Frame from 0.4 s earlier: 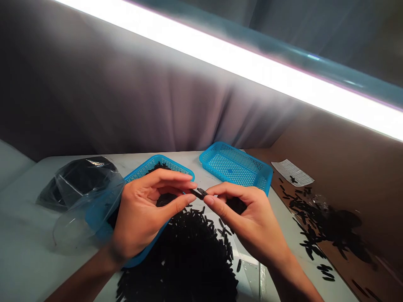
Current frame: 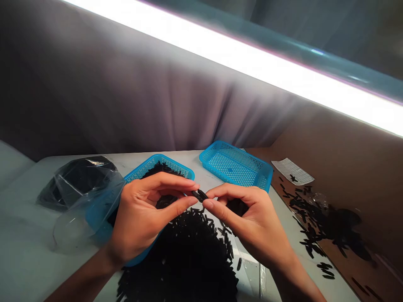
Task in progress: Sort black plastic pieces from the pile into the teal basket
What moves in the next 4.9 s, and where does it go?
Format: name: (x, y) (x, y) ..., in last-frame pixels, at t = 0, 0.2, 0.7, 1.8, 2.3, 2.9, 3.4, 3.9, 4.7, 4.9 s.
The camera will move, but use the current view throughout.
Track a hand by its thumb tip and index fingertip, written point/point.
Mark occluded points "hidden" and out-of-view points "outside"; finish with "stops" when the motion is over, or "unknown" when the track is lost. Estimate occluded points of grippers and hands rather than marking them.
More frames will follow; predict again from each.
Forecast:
handful of black plastic pieces: (236, 206) (234, 205) (235, 205) hidden (226, 207) (237, 205) (235, 204) (236, 202) (230, 206) (237, 207)
left hand: (197, 197)/(195, 186) (196, 197)/(195, 186) (194, 202)/(197, 198) (180, 185)/(183, 181) (196, 200)/(199, 200) (196, 200)/(196, 194) (195, 199)/(199, 195) (199, 204)/(198, 198) (196, 194)/(199, 197) (194, 194)/(196, 194)
right hand: (198, 205)/(201, 206) (196, 206)/(199, 206) (199, 201)/(196, 207) (195, 205)/(192, 204) (201, 200)/(198, 200) (200, 204)/(212, 207) (197, 210)/(210, 210) (198, 202)/(208, 201) (198, 200)/(204, 202) (203, 198)/(207, 199)

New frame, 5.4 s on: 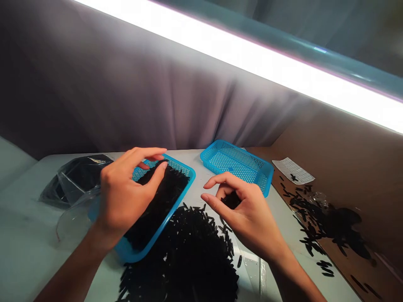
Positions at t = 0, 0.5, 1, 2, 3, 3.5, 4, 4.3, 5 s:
handful of black plastic pieces: (231, 200) (220, 202) (238, 201) (217, 202) (239, 202) (241, 202) (268, 189) (214, 200) (214, 201)
small black plastic piece: hidden hidden hidden hidden (203, 189) (204, 191) (225, 195) (239, 197) (280, 205)
left hand: (169, 165)/(172, 158) (209, 209)/(212, 213) (202, 195)/(198, 189) (214, 210)/(219, 212) (196, 190)/(199, 187) (198, 193)/(201, 190) (197, 192)/(198, 186) (215, 213)/(219, 204) (200, 193)/(206, 195)
right hand: (202, 191)/(205, 191) (198, 193)/(198, 193) (206, 191)/(209, 194) (210, 169)/(208, 188) (206, 192)/(208, 190) (205, 194)/(209, 193) (283, 138)/(265, 145) (210, 163)/(191, 179) (208, 168)/(194, 188)

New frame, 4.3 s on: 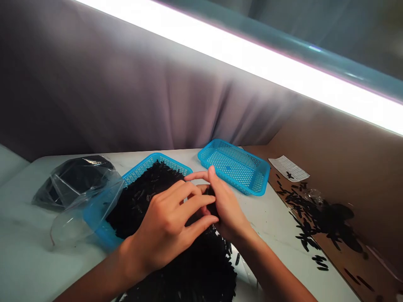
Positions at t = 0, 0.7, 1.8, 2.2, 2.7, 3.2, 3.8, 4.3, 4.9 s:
handful of black plastic pieces: (211, 200) (212, 201) (236, 197) (236, 197) (236, 198) (238, 199) (232, 192) (212, 201) (208, 201)
small black plastic piece: (236, 196) (276, 203) stops
small black plastic piece: hidden (200, 192) (200, 187) (199, 187) (200, 190) (202, 191) (177, 163) hidden hidden
left hand: (213, 213)/(216, 203) (197, 193)/(203, 195) (193, 187)/(196, 188) (192, 188)/(195, 186) (193, 190)/(197, 191) (189, 191)/(196, 197) (171, 170)/(178, 165) (211, 209)/(215, 210) (208, 207)/(210, 208)
right hand: (208, 162)/(189, 179) (205, 167)/(192, 188) (204, 186)/(202, 189) (205, 183)/(203, 192) (206, 186)/(202, 192) (205, 189)/(201, 188) (206, 178)/(200, 175) (206, 169)/(202, 181) (206, 167)/(196, 193)

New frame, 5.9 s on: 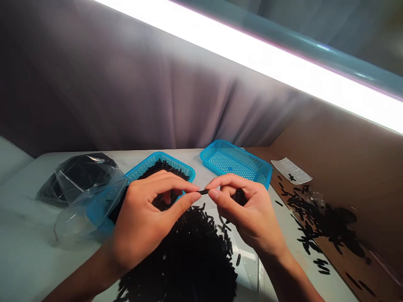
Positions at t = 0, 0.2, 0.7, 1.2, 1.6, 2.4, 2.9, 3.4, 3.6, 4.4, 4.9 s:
handful of black plastic pieces: (239, 197) (238, 198) (237, 213) (235, 215) (238, 217) (233, 211) (232, 208) (326, 174) (297, 180) (248, 206) (250, 208)
small black plastic piece: (203, 192) (204, 193) (200, 192) (203, 191) (203, 190) (207, 192) (206, 192) (202, 192) (203, 190) (210, 195) (210, 197)
left hand: (197, 191)/(199, 193) (199, 192)/(203, 197) (192, 191)/(197, 199) (192, 193)/(202, 197) (193, 192)/(200, 197) (198, 194)/(204, 199) (197, 194)/(201, 202) (192, 194)/(197, 200) (194, 192)/(199, 198) (202, 195)/(207, 194) (202, 197)/(206, 196)
right hand: (206, 188)/(206, 191) (207, 186)/(206, 191) (207, 195)/(201, 190) (210, 195)/(201, 192) (213, 192)/(207, 195) (215, 193)/(210, 197) (217, 192)/(213, 195) (290, 155)/(298, 171) (262, 165)/(259, 173) (216, 196)/(212, 194) (217, 197)/(220, 202)

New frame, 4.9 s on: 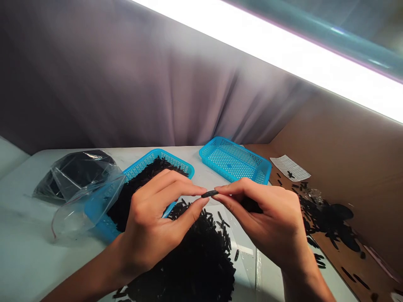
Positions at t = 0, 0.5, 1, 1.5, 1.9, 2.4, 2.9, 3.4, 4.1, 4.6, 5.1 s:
handful of black plastic pieces: (250, 205) (245, 197) (209, 201) (213, 196) (227, 198) (237, 202) (237, 200) (235, 193) (207, 209) (226, 196) (236, 195)
small black plastic piece: hidden hidden hidden hidden (199, 181) (204, 185) (205, 185) (182, 164) hidden hidden hidden
left hand: (201, 194)/(205, 193) (168, 162)/(173, 154) (208, 207)/(213, 207) (197, 188)/(203, 192) (195, 181)/(197, 182) (195, 185)/(200, 186) (195, 184)/(203, 185) (174, 162)/(178, 164) (199, 198)/(206, 200) (190, 185)/(197, 181) (194, 186)/(194, 186)
right hand: (216, 194)/(219, 199) (215, 182)/(213, 192) (201, 169)/(194, 189) (205, 166)/(198, 188) (204, 183)/(201, 186) (211, 187)/(207, 189) (212, 183)/(209, 190) (213, 171)/(207, 183) (201, 175)/(189, 203) (196, 184)/(198, 183) (203, 184)/(205, 187)

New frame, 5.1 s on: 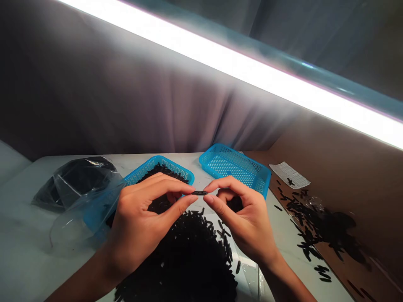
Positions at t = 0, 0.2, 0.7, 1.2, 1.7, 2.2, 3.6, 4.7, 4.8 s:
handful of black plastic pieces: (234, 203) (236, 202) (232, 199) (210, 204) (206, 206) (225, 201) (233, 206) (212, 212) (214, 210)
small black plastic piece: (200, 193) (201, 193) (184, 174) hidden hidden hidden hidden hidden hidden
left hand: (194, 194)/(194, 194) (194, 193)/(195, 194) (172, 171)/(175, 170) (211, 214)/(215, 213) (201, 200)/(205, 203) (189, 190)/(193, 191) (194, 194)/(197, 192) (194, 196)/(201, 198) (192, 194)/(198, 197)
right hand: (202, 192)/(204, 194) (205, 189)/(204, 197) (208, 181)/(203, 192) (205, 175)/(198, 195) (204, 178)/(187, 196) (198, 191)/(195, 189) (204, 192)/(199, 199) (199, 183)/(191, 192) (198, 184)/(192, 192)

